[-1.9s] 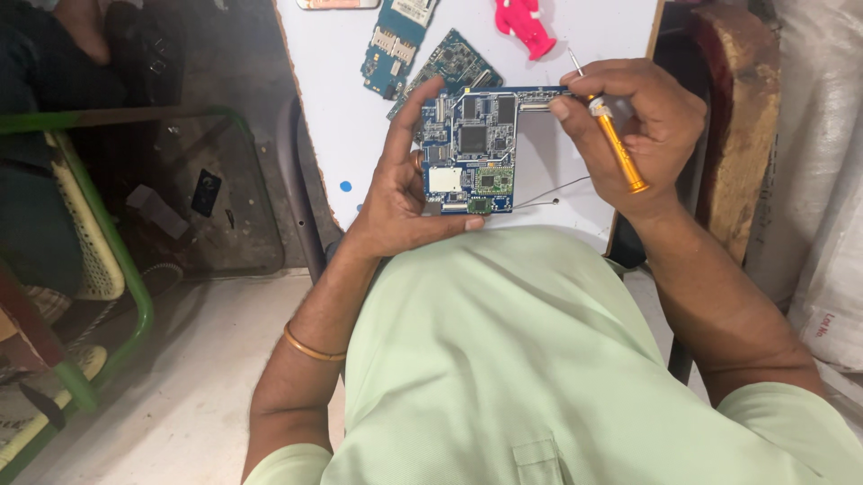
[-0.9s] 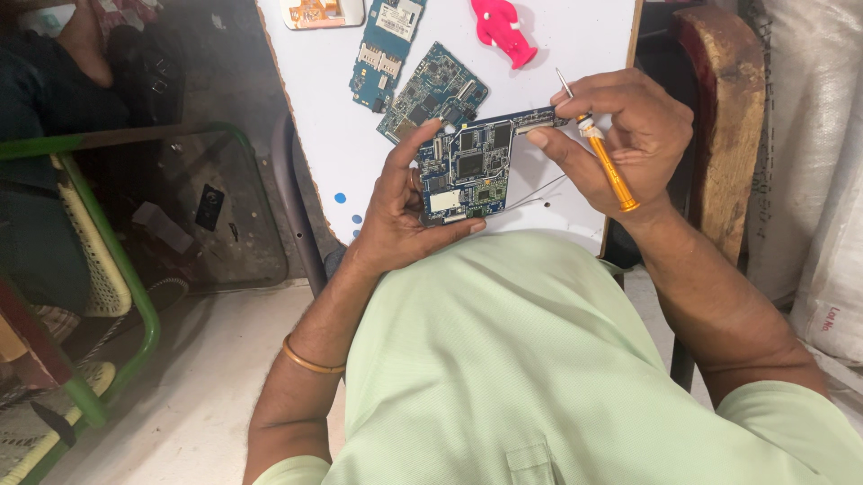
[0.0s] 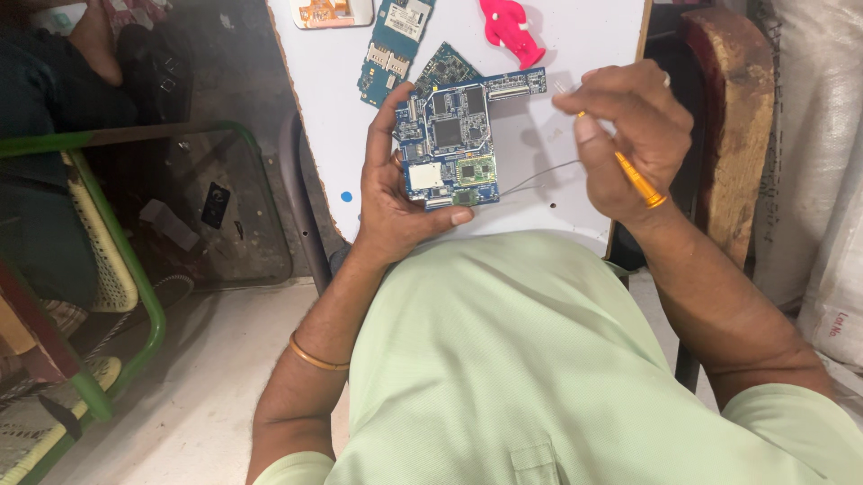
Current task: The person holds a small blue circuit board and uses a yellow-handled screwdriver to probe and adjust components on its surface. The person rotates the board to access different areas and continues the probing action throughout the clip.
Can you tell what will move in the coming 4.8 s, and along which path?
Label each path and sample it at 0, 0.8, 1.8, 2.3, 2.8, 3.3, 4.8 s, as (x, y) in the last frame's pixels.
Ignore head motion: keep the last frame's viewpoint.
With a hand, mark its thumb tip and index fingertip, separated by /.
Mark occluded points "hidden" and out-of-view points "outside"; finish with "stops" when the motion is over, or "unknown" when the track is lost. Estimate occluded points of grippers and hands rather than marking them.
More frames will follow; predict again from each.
L-shaped blue circuit board: (450, 136) (455, 147) (465, 155) stops
yellow-handled screwdriver: (622, 159) (584, 153) (606, 139) stops
left hand: (472, 215)/(402, 89) (480, 221)/(406, 96) (477, 222)/(420, 105) (479, 220)/(423, 105) (479, 223)/(424, 106) (478, 223)/(428, 106) (478, 232)/(422, 104)
right hand: (580, 120)/(566, 96) (547, 128)/(558, 122) (547, 117)/(562, 94) (539, 131)/(563, 101) (540, 129)/(561, 108) (544, 127)/(564, 108) (537, 121)/(560, 102)

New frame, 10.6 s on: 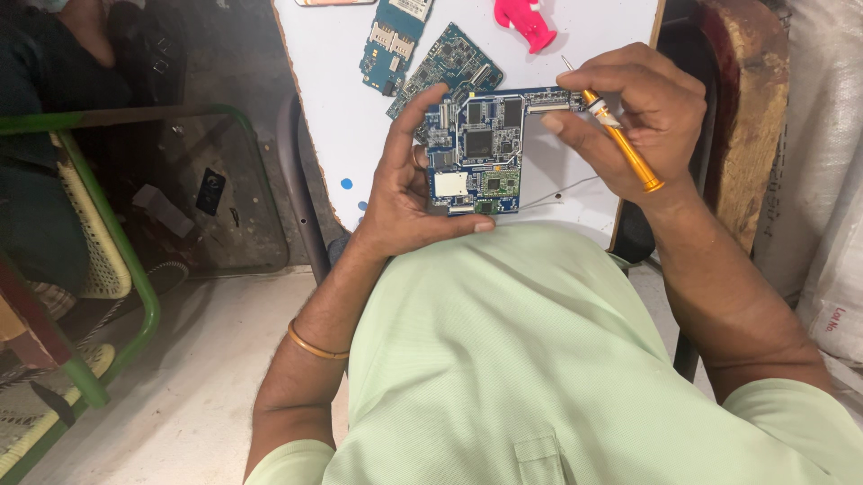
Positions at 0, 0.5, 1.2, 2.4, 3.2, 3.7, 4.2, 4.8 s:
L-shaped blue circuit board: (480, 145) (473, 143) (481, 146) (480, 134) (481, 115) (494, 121) (499, 122) (492, 163)
yellow-handled screwdriver: (615, 132) (617, 136) (621, 131) (632, 125) (638, 122) (626, 128) (631, 122) (615, 135)
left hand: (489, 223)/(436, 84) (477, 231)/(431, 88) (491, 216)/(438, 85) (482, 209)/(422, 72) (473, 182)/(421, 70) (466, 186)/(435, 76) (468, 184)/(440, 88) (456, 151)/(459, 133)
right hand: (543, 119)/(566, 82) (544, 124)/(564, 88) (556, 110)/(573, 82) (566, 95)/(575, 84) (576, 86)/(584, 69) (563, 104)/(582, 70) (568, 98)/(584, 70) (547, 128)/(563, 92)

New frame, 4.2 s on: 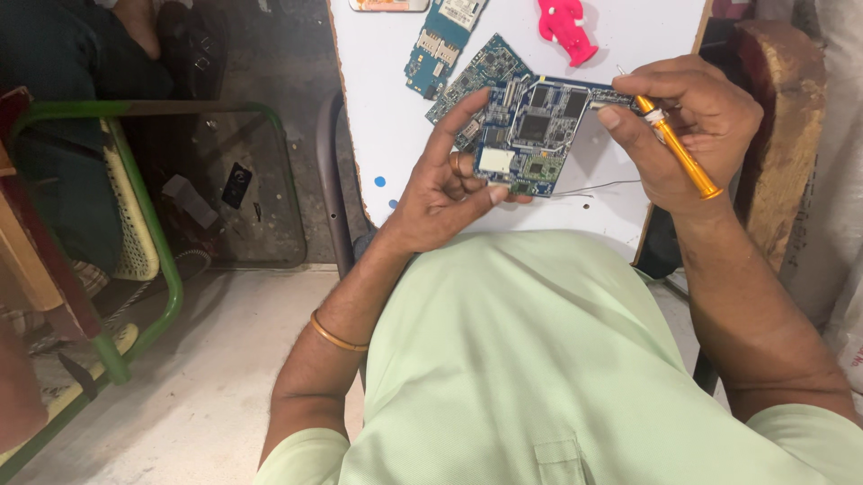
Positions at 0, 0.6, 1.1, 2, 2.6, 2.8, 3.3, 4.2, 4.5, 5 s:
L-shaped blue circuit board: (535, 129) (525, 169) (482, 86) (535, 95) (488, 97) (497, 88) (501, 89) (500, 86) (480, 118) (482, 124)
yellow-handled screwdriver: (669, 137) (653, 149) (708, 117) (664, 160) (663, 171) (629, 189) (591, 182) (594, 170) (659, 151) (641, 153)
left hand: (500, 189)/(480, 93) (490, 155)/(493, 138) (431, 115)/(428, 96) (485, 124)/(475, 108) (449, 107)/(477, 90) (465, 114)/(489, 95) (479, 122)/(492, 105) (478, 119)/(488, 111) (451, 133)/(464, 109) (454, 139)/(465, 113)
right hand: (607, 110)/(625, 83) (583, 138)/(603, 104) (670, 105)/(677, 57) (593, 125)/(598, 127) (608, 139)/(630, 130) (562, 182)/(602, 166) (555, 172)/(572, 157) (556, 163)/(572, 152) (618, 144)/(645, 125) (604, 143)/(627, 129)

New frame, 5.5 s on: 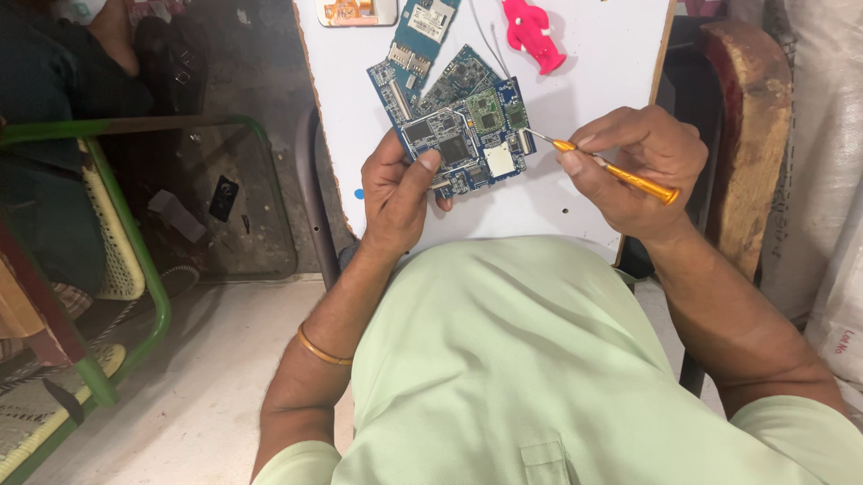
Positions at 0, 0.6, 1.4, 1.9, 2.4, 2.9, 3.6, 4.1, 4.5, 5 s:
L-shaped blue circuit board: (458, 144) (452, 140) (456, 147) (462, 151) (464, 151) (467, 148) (495, 147) (491, 142) (483, 142) (460, 123)
yellow-handled screwdriver: (608, 166) (601, 173) (608, 164) (620, 149) (614, 147) (612, 148) (554, 222) (574, 217) (618, 145) (602, 158)
left hand: (431, 154)/(441, 133) (422, 144)/(434, 132) (425, 149)/(437, 132) (429, 153)/(444, 138) (434, 154)/(448, 142) (438, 155)/(450, 140) (470, 166)/(476, 151) (464, 161)/(469, 142) (443, 154)/(465, 136) (420, 139)/(445, 124)
right hand: (570, 154)/(589, 145) (566, 164)/(583, 150) (569, 168)/(587, 147) (585, 145)/(597, 136) (579, 149)/(593, 131) (575, 150)/(595, 133) (513, 203)/(532, 204) (536, 196)/(551, 195) (585, 144)/(602, 121) (571, 152)/(582, 136)

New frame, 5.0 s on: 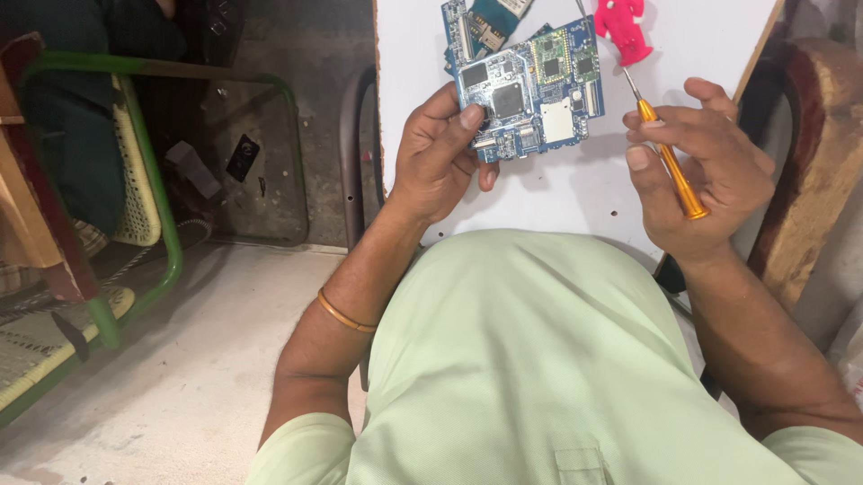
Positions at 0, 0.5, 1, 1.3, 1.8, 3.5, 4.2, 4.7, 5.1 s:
L-shaped blue circuit board: (516, 98) (508, 93) (491, 87) (473, 80) (550, 141) hidden (679, 95) (674, 85) (723, 104)
yellow-handled screwdriver: (666, 154) (669, 151) (665, 152) (651, 162) (696, 180) hidden (779, 106) (774, 97) (829, 123)
left hand: (472, 110)/(500, 98) (466, 107)/(495, 97) (455, 98)/(481, 78) (451, 90)/(477, 74) (548, 166)/(560, 138) (442, 100)/(414, 46) (440, 64)/outside (428, 94)/(390, 50) outside
right hand: (634, 143)/(648, 127) (643, 141)/(656, 128) (641, 144)/(661, 129) (628, 152)/(656, 130) (665, 176)/(659, 155) unknown

